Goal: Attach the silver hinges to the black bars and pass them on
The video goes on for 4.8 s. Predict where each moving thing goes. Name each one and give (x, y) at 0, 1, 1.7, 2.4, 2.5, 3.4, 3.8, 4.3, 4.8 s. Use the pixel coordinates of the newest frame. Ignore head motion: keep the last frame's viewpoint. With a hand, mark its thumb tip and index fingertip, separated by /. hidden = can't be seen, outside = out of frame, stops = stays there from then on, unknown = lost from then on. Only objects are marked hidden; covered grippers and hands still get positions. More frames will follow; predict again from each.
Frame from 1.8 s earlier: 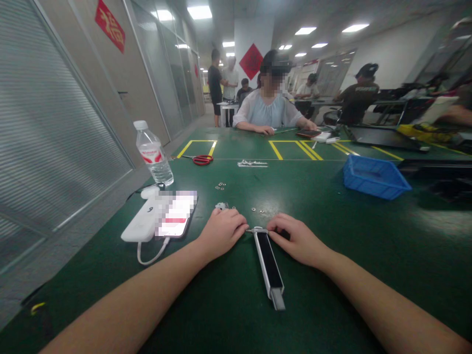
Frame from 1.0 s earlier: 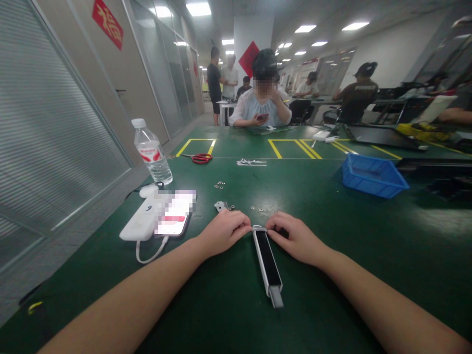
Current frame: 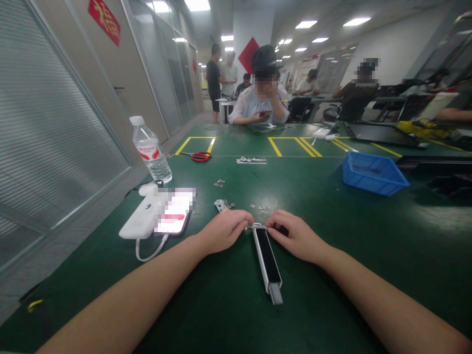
left hand: (246, 222)/(252, 227) (246, 228)/(252, 226) (250, 233)/(253, 228) (249, 231)/(253, 229) (249, 231)/(253, 229) (246, 241)/(257, 210) (255, 245)/(261, 204) (246, 237)/(257, 204) (235, 223)/(250, 206)
right hand: (269, 229)/(265, 233) (270, 230)/(265, 233) (269, 229)/(266, 233) (269, 229)/(265, 233) (269, 229)/(265, 233) (271, 235)/(263, 204) (267, 234)/(262, 198) (275, 224)/(267, 205) (277, 220)/(268, 219)

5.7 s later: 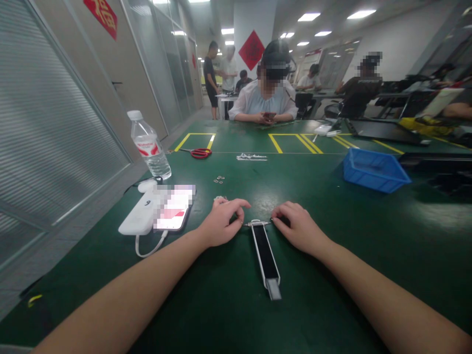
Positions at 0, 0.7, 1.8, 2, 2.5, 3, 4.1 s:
left hand: (240, 219)/(250, 210) (242, 220)/(250, 215) (239, 225)/(250, 222) stops

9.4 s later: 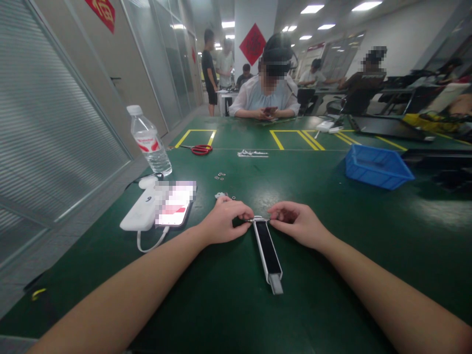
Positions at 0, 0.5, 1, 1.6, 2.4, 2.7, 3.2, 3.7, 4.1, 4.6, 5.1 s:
left hand: (248, 224)/(253, 222) (248, 225)/(252, 223) (248, 225)/(252, 223) (247, 225)/(251, 223) (247, 225)/(252, 223) (247, 225)/(252, 223) (249, 224)/(253, 223) (248, 225)/(253, 222) (248, 225)/(252, 222) (237, 224)/(254, 203) (229, 203)/(227, 185)

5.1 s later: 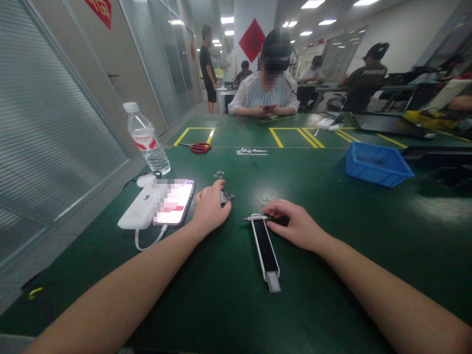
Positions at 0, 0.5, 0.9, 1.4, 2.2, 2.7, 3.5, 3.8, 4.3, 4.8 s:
silver hinge bracket: (223, 198) (224, 199) (228, 196) (232, 204) (232, 206) (232, 211) (232, 206) (227, 209) (233, 211) (231, 213)
silver hinge bracket: hidden hidden hidden hidden (241, 212) (245, 216) (275, 199) (277, 205) (281, 211) (280, 211)
left hand: (227, 201)/(225, 183) (227, 201)/(228, 186) (228, 202)/(234, 187) (243, 202)/(243, 199) (255, 210)/(239, 210) (261, 222)/(237, 213) (230, 202)/(235, 196) (230, 211)/(240, 209) (233, 214)/(242, 209) (235, 216)/(240, 213)
right hand: (268, 222)/(262, 216) (269, 222)/(262, 215) (269, 221)/(262, 216) (271, 221)/(262, 217) (261, 248)/(242, 227) (259, 246)/(252, 247) (280, 204)/(281, 196) (282, 207)/(280, 201) (286, 216)/(273, 208) (279, 217)/(272, 208)

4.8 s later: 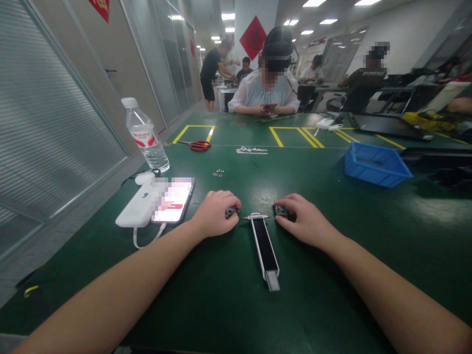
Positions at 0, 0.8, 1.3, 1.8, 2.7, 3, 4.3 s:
silver hinge bracket: (232, 211) (234, 216) (234, 216) (233, 216) (235, 217) (235, 218) (237, 222)
silver hinge bracket: (280, 210) (276, 217) (275, 216) stops
left hand: (234, 215)/(239, 211) (236, 221)/(243, 218) (237, 221)/(242, 218) (237, 221)/(243, 219) stops
right hand: (278, 217)/(271, 207) (274, 223)/(265, 215) (271, 221)/(266, 216) (271, 220)/(266, 214) (268, 221)/(262, 215) stops

